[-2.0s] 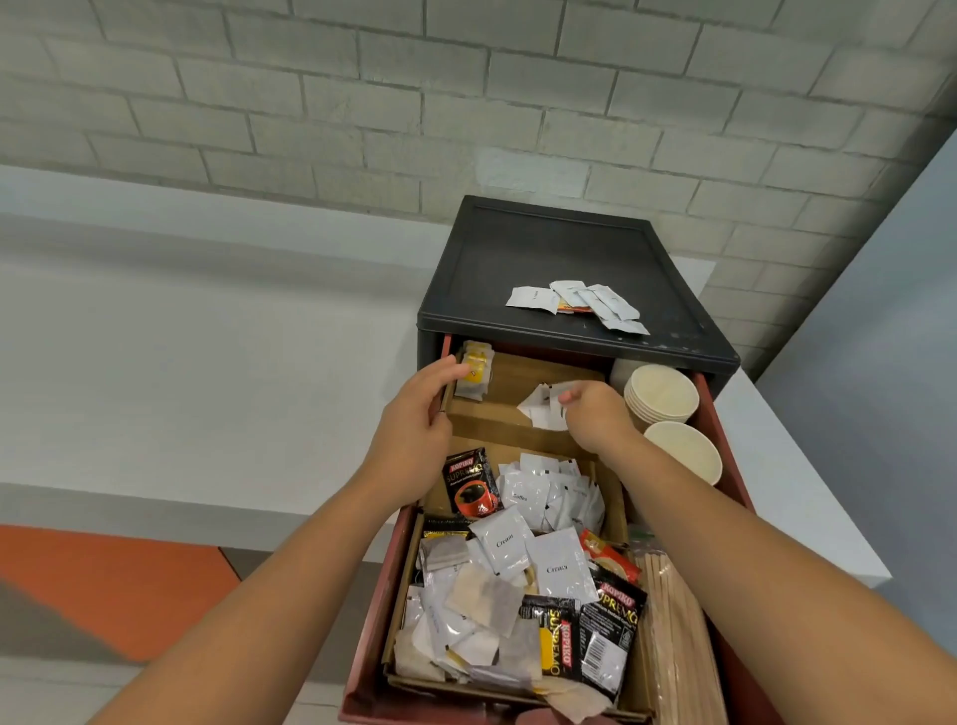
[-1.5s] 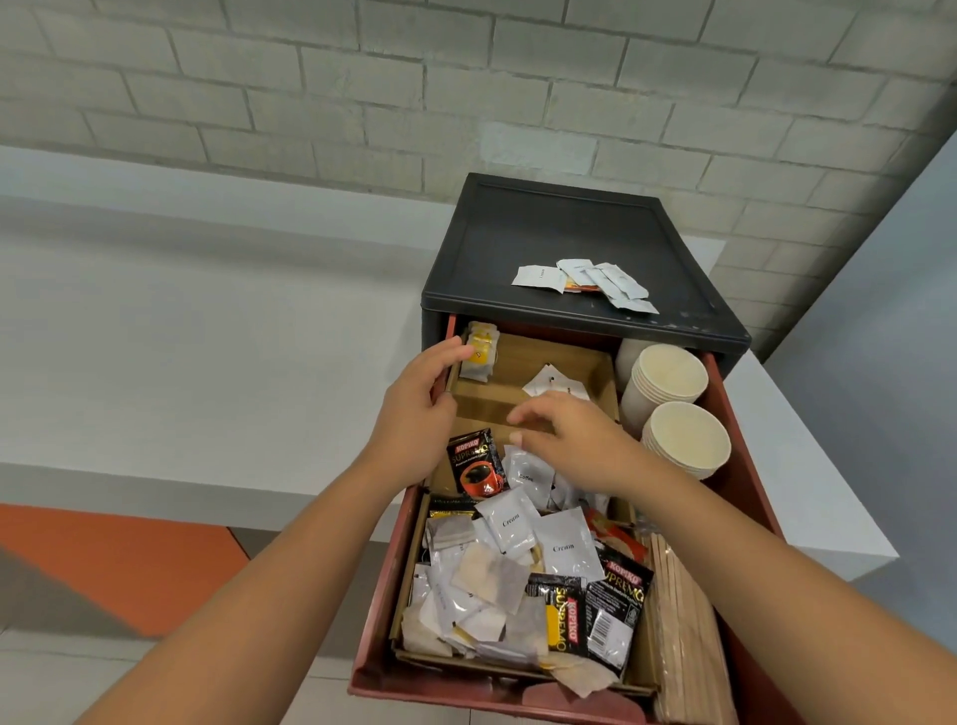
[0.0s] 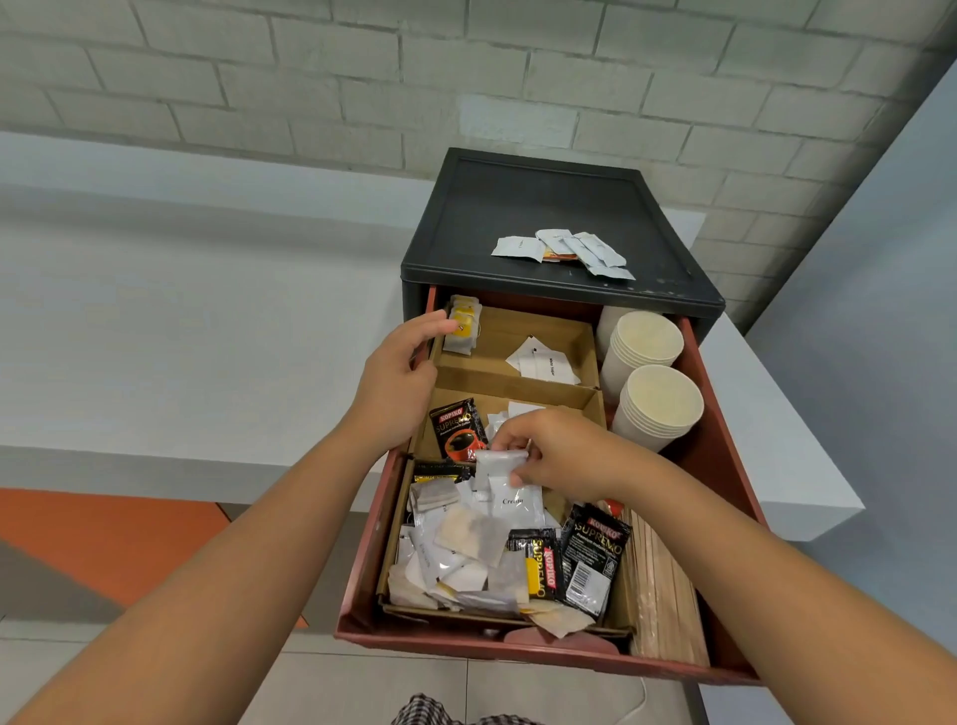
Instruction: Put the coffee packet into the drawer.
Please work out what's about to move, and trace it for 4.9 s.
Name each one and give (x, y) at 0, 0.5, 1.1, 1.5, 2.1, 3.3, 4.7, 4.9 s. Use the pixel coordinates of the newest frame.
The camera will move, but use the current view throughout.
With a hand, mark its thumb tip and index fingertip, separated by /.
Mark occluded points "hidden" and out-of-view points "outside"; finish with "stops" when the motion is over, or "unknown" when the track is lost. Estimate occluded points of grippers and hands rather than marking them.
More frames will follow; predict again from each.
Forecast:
pair of white creamer packets: (508, 487) (527, 422) (597, 250) (575, 237) stops
tea bag with yellow tag: (471, 534) (471, 534) (471, 534) (471, 534) (471, 534) (475, 510) (468, 338) (461, 341)
right hand: (506, 479)/(486, 460) (526, 410)/(515, 388) (606, 227)/(604, 216) (581, 235)/(588, 211) (547, 380)/(536, 371) (481, 494)/(471, 497) (476, 330)/(475, 324) (468, 333)/(467, 327)

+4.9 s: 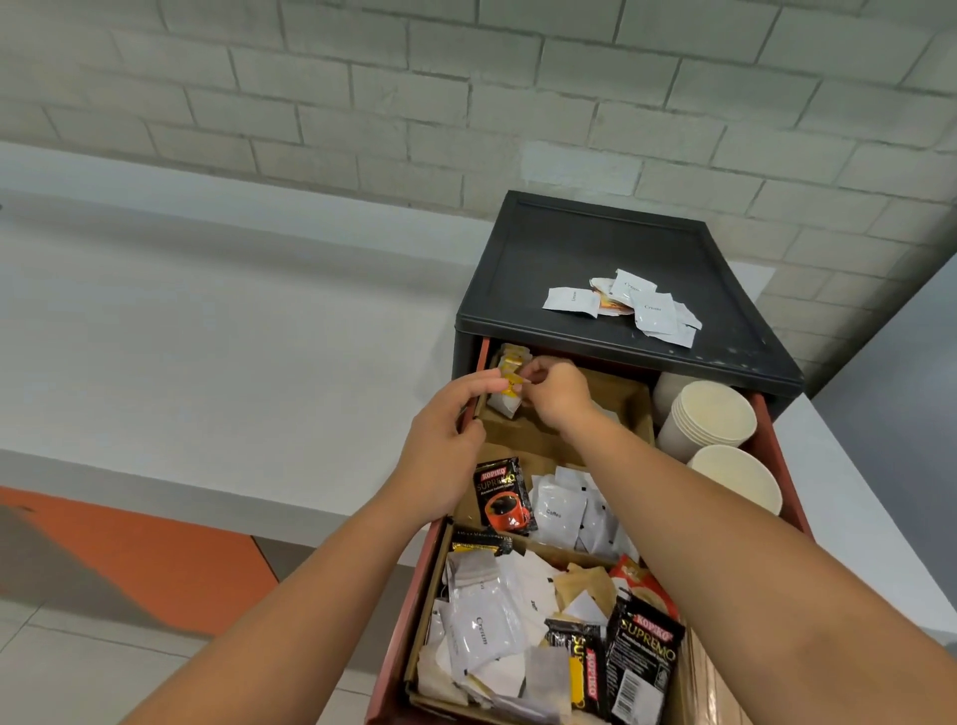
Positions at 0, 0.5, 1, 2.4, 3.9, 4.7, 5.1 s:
tea bag with yellow tag: (473, 568) (473, 568) (473, 568) (479, 563) (534, 553) (561, 540) (541, 408)
right hand: (516, 385)/(516, 378) (511, 394)/(518, 389) (503, 402)/(524, 397) (478, 556)/(478, 557) (543, 543)/(533, 536) (562, 525)/(556, 514) (547, 393)/(532, 390)

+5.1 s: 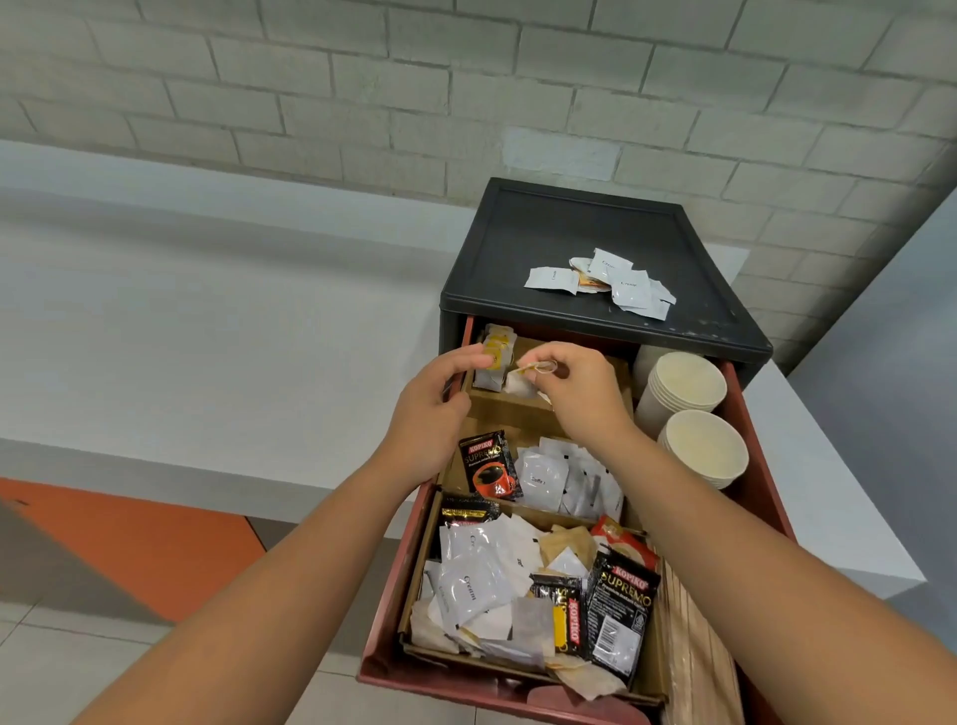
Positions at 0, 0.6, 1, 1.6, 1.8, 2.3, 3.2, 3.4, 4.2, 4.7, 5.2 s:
tea bag with yellow tag: (523, 380) (490, 376) (489, 376) (490, 380) (490, 380) (490, 380) (490, 380) (490, 380) hidden hidden hidden
tea bag with yellow tag: (534, 625) (534, 625) (534, 625) (534, 625) (534, 625) (536, 630) (573, 518) (574, 498) (488, 381) stops
right hand: (529, 366)/(515, 364) (494, 366)/(502, 355) (484, 392)/(490, 378) (500, 403)/(511, 402) (522, 479)/(528, 477) (553, 656)/(539, 650) (579, 506)/(556, 491) (571, 492)/(556, 484) (488, 373)/(489, 360) (488, 383)/(489, 370) (482, 387)/(494, 379)

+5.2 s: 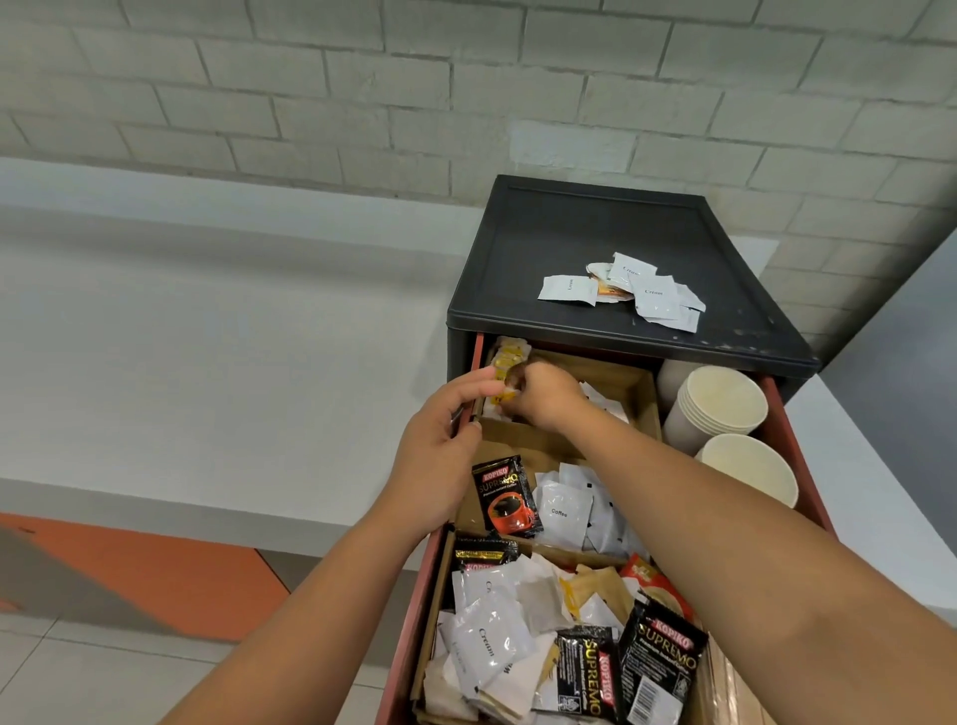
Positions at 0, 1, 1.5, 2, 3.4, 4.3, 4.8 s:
tea bag with yellow tag: (547, 602) (547, 602) (550, 575) (547, 399) (501, 406) stops
tea bag with yellow tag: outside outside outside outside outside outside (644, 616)
right hand: (495, 405)/(507, 396) (546, 494)/(542, 494) (560, 547)/(557, 557) (552, 389)/(544, 385) (536, 455)/(529, 445) (666, 711)/(641, 702) (638, 594)/(620, 575)

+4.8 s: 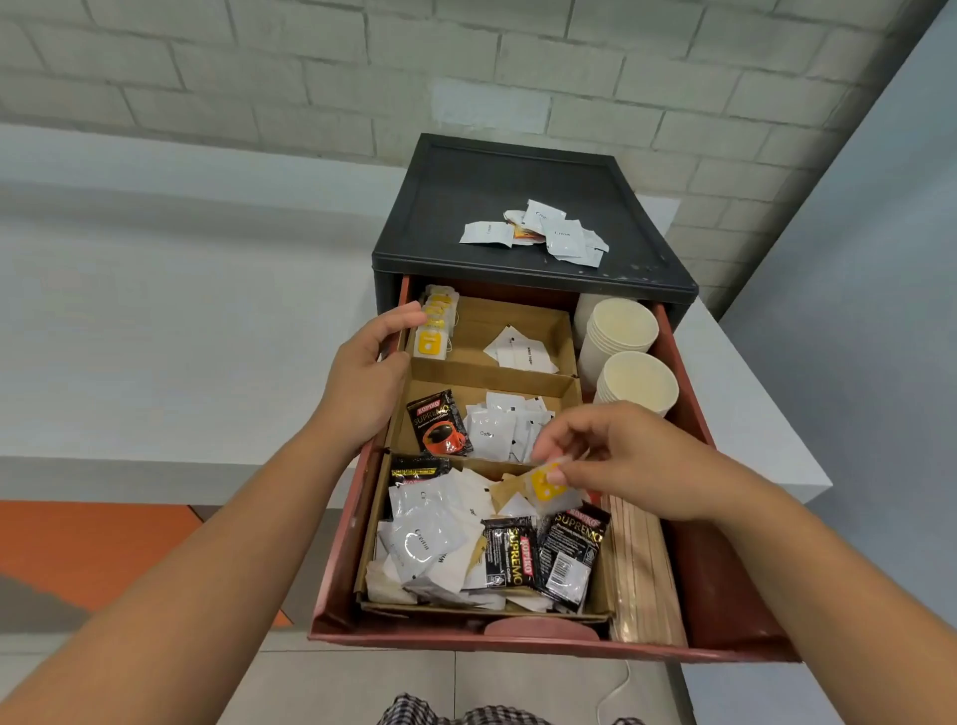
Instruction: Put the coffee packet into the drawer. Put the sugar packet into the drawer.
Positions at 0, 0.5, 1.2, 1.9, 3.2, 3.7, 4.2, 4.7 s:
tea bag with yellow tag: (549, 487) (467, 330) (431, 346) stops
right hand: (546, 475)/(531, 461) (474, 324)/(470, 312) (429, 356)/(427, 340) (446, 350)/(453, 338) (504, 461)/(497, 438) (559, 511)/(566, 429) (544, 550)/(546, 447) (501, 580)/(497, 452)

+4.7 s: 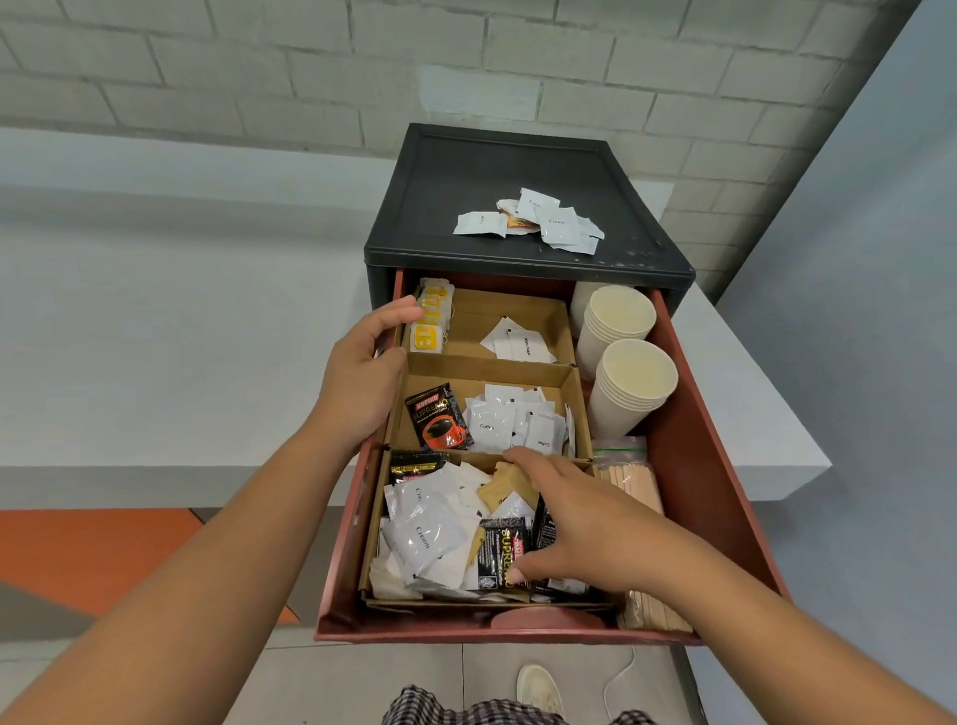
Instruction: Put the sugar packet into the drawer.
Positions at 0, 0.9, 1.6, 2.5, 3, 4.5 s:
black Supremo coffee packet: (502, 553) (503, 543) (508, 542) (501, 549) (503, 521) (515, 418)
bunch of brown sugar packets: (507, 486) (504, 500) (496, 493) (484, 512) (503, 485) (510, 377)
left hand: (401, 343)/(425, 304) (400, 345)/(424, 305) (402, 342)/(426, 303) (401, 343)/(423, 304) (403, 341)/(425, 304) (508, 376)/(523, 370)
right hand: (505, 572)/(497, 444) (518, 551)/(505, 510) (509, 541)/(492, 480) (473, 574)/(485, 515) (485, 533)/(503, 490) (522, 398)/(527, 368)

